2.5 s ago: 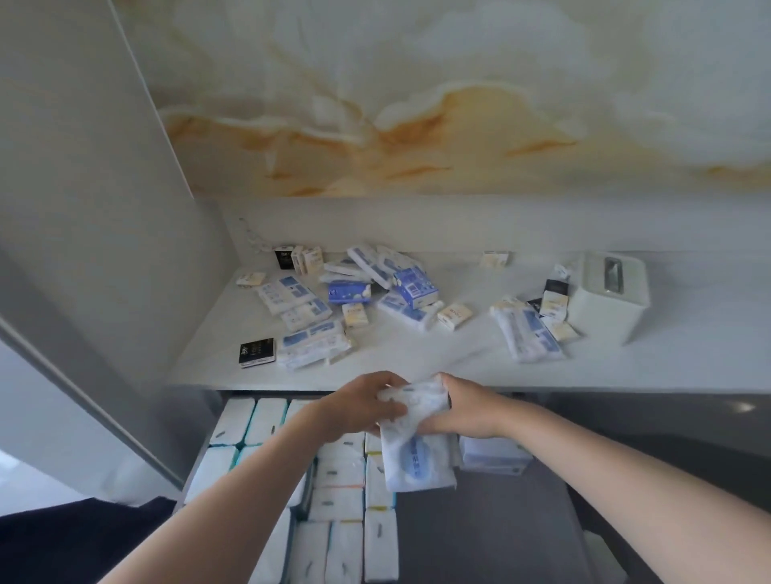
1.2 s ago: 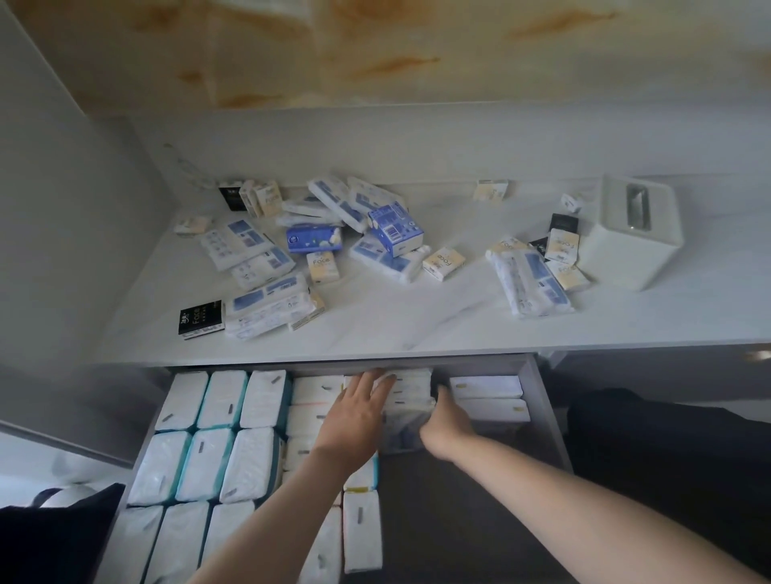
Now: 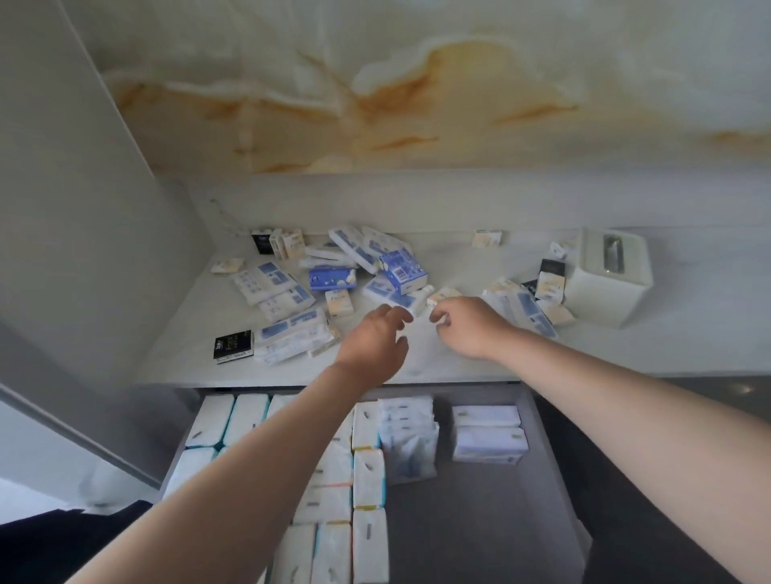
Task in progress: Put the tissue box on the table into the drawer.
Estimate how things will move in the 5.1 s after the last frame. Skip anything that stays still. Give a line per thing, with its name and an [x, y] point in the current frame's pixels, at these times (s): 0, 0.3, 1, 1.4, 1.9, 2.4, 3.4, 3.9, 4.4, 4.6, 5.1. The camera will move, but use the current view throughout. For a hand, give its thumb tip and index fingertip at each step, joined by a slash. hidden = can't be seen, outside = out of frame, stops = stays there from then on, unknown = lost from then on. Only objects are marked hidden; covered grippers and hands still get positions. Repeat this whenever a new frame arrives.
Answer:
blue tissue pack: [404, 270] [404, 270] [396, 261] [385, 283] [388, 382] [408, 475] [423, 576] [421, 583] [421, 583] [421, 583] hidden
blue tissue pack: [333, 278] [333, 278] [341, 275] [342, 310] [348, 430] [344, 499] [336, 483] [331, 504] [408, 496] [426, 523] [424, 573]
left hand: [402, 335]/[409, 315] [385, 295]/[389, 272] [345, 288]/[342, 267] [348, 323]/[340, 299] [355, 447]/[354, 419] [359, 506]/[368, 453] [394, 514]/[406, 476] [333, 528]/[351, 472] [414, 524]/[405, 465] [422, 539]/[425, 501] [411, 572]/[409, 552]
right hand: [441, 324]/[432, 318] [416, 293]/[417, 269] [417, 282]/[401, 257] [393, 302]/[388, 273] [406, 380]/[398, 368] [403, 448]/[430, 449] outside/[433, 559] [445, 559]/[419, 541] [415, 490]/[407, 480] [444, 534]/[442, 513] [442, 576]/[430, 558]

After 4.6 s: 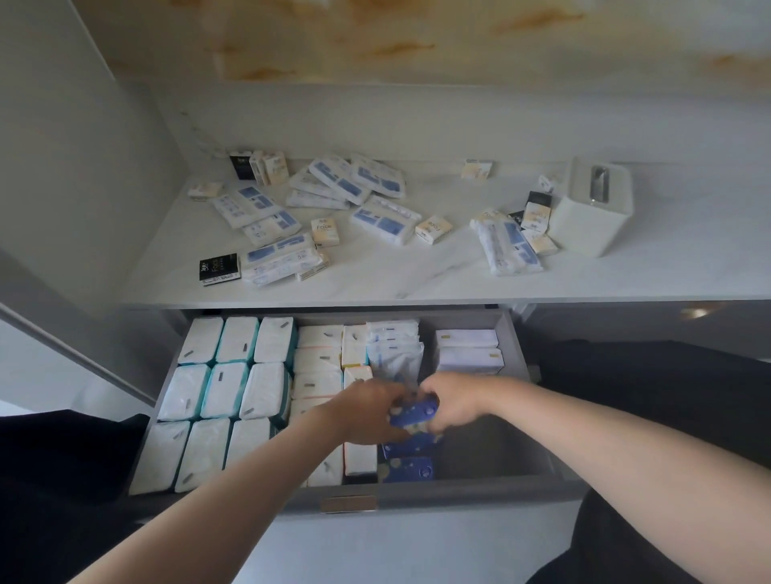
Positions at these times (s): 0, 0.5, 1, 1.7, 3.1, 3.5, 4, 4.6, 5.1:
blue tissue pack: [411, 424] [408, 465] stops
white soft tissue pack with blue print: [281, 259] [281, 259] [281, 259] [281, 259] [279, 249] [327, 277] [400, 347] [399, 373] [403, 367]
white soft tissue pack with blue print: [384, 220] [384, 220] [384, 220] [384, 220] [313, 235] [340, 280] [402, 356] [400, 381] [401, 379]
left hand: [408, 435]/[410, 406] [398, 461]/[395, 448] [395, 433]/[399, 417] [373, 245]/[378, 239] [271, 223]/[283, 216] [334, 251]/[324, 258] [385, 337]/[382, 316] [392, 384]/[391, 363] [379, 383]/[380, 367]
right hand: [428, 430]/[426, 414] [425, 464]/[413, 452] [417, 431]/[404, 417] [416, 238]/[405, 217] [316, 229]/[313, 228] [333, 271]/[359, 243] [414, 343]/[406, 316] [415, 382]/[412, 368] [406, 384]/[433, 366]

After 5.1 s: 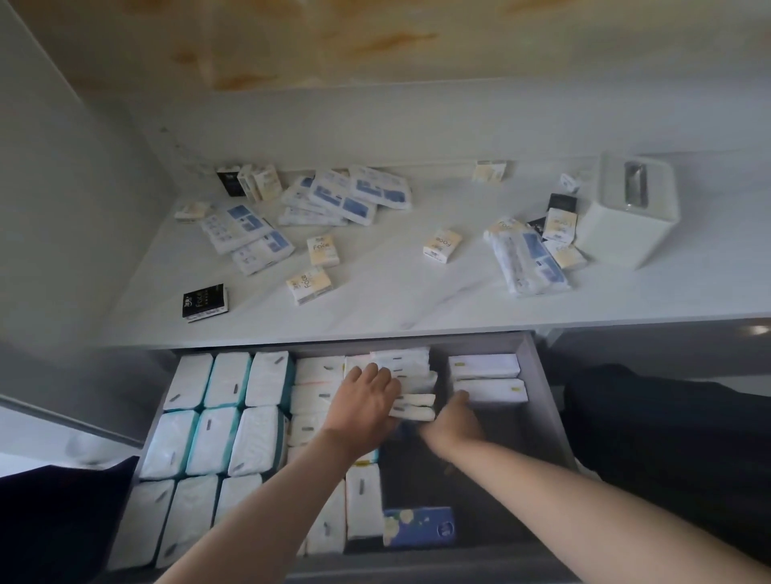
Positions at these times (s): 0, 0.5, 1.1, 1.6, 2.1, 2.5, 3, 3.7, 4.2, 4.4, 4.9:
white soft tissue pack with blue print: [526, 259] [526, 259] [526, 259] [526, 259] [485, 290] [431, 264] [334, 261] [339, 258] [341, 271] [341, 271] [333, 273]
pair of white soft tissue packs with blue print: [360, 193] [360, 193] [360, 193] [360, 193] [360, 193] [360, 193] [360, 193] [346, 183] [339, 193] [343, 218] [345, 253]
left hand: [385, 427]/[386, 406] [392, 412]/[398, 360] [415, 398]/[418, 352] [492, 285]/[494, 255] [474, 328]/[484, 278] [423, 265]/[411, 262] [318, 240]/[304, 223] [335, 250]/[314, 226] [311, 199]/[311, 205] [313, 238]/[306, 224] [304, 248]/[304, 253]
right hand: [417, 423]/[447, 400] [437, 410]/[438, 389] [446, 394]/[439, 376] [545, 305]/[531, 271] [517, 315]/[490, 289] [446, 253]/[434, 238] [372, 232]/[369, 206] [376, 187]/[366, 173] [364, 201]/[349, 186] [354, 215]/[349, 223] [348, 255]/[362, 257]

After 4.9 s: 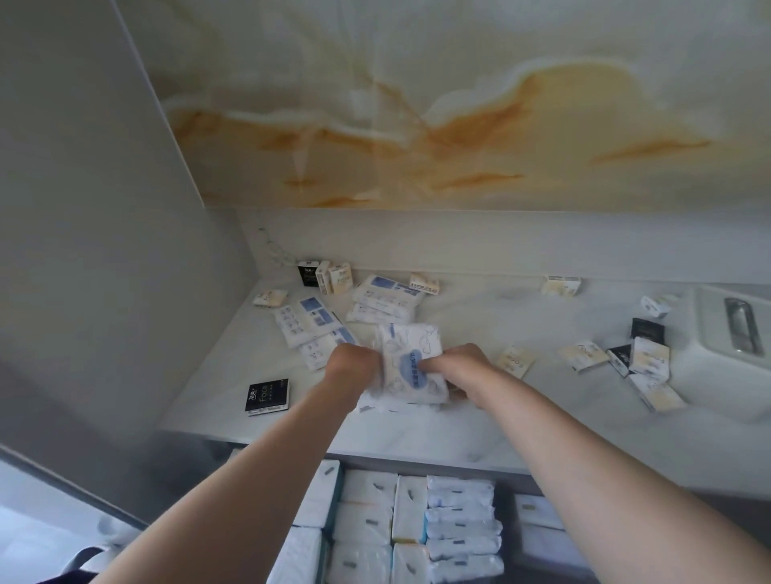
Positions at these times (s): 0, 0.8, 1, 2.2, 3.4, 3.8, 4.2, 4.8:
white soft tissue pack with blue print: [400, 388] [435, 342] [444, 356] outside outside [448, 583] outside [468, 583]
pair of white soft tissue packs with blue print: [411, 364] [434, 358] [443, 370] outside outside outside outside outside
left hand: [372, 355]/[370, 357] [418, 372]/[413, 335] [429, 381]/[410, 317] outside [458, 555]/[456, 493] [447, 537]/[447, 496] outside/[447, 505] outside/[458, 513]
right hand: [415, 368]/[428, 370] [444, 374]/[447, 338] [454, 391]/[461, 330] outside outside outside/[460, 567] outside/[520, 522] outside/[496, 526]

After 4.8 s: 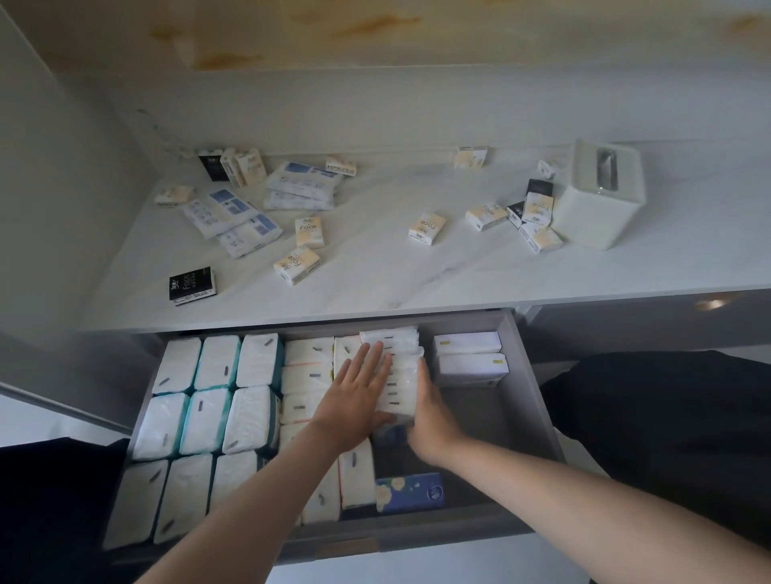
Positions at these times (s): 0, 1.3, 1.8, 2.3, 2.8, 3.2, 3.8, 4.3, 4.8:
pair of white soft tissue packs with blue print: [231, 222] [231, 222] [223, 223] [235, 223] [229, 202] [252, 232] [353, 337] [436, 416] [403, 438]
left hand: [396, 410]/[386, 351] [278, 266]/[274, 246] [218, 253]/[209, 213] [219, 263]/[218, 212] [203, 181]/[199, 177] [229, 199]/[229, 190] [342, 319]/[337, 299] [379, 423]/[393, 387] [367, 418]/[394, 408]
right hand: [401, 430]/[418, 356] [302, 263]/[291, 244] [242, 264]/[223, 201] [245, 231]/[246, 223] [232, 188]/[245, 171] [264, 212]/[260, 202] [354, 330]/[338, 273] [442, 410]/[442, 386] [429, 428]/[414, 427]

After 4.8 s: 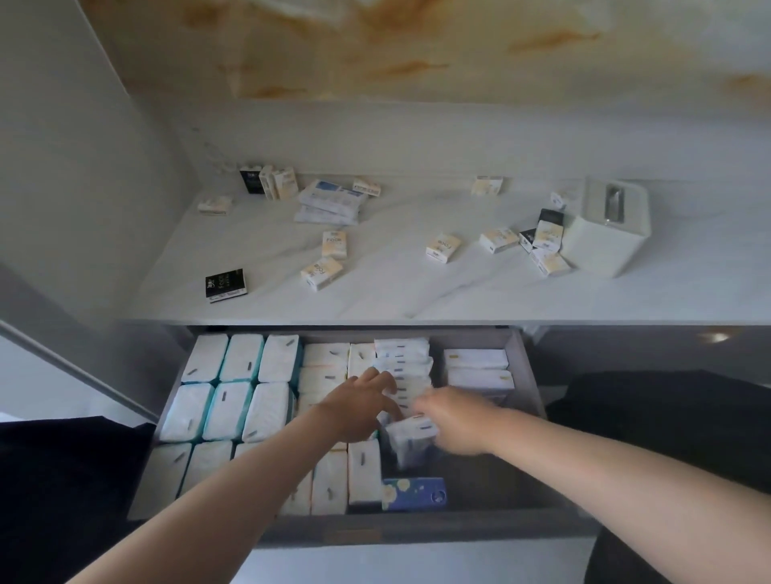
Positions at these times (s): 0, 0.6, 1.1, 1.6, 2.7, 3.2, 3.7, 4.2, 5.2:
pair of white soft tissue packs with blue print: [329, 202] [329, 202] [329, 202] [329, 202] [318, 199] [327, 210] [363, 301] [383, 374] [469, 432]
left hand: [377, 419]/[403, 412] [396, 438]/[401, 411] [396, 444]/[409, 406] [394, 364]/[397, 347] [302, 222]/[294, 194] [312, 213]/[310, 200] [357, 277]/[348, 260] [344, 378]/[367, 357] [405, 447]/[409, 415]
right hand: [436, 431]/[422, 429] [423, 449]/[430, 410] [427, 450]/[428, 402] [417, 357]/[409, 329] [339, 213]/[334, 199] [347, 200]/[333, 195] [379, 309]/[380, 296] [389, 395]/[383, 364] [469, 427]/[473, 410]

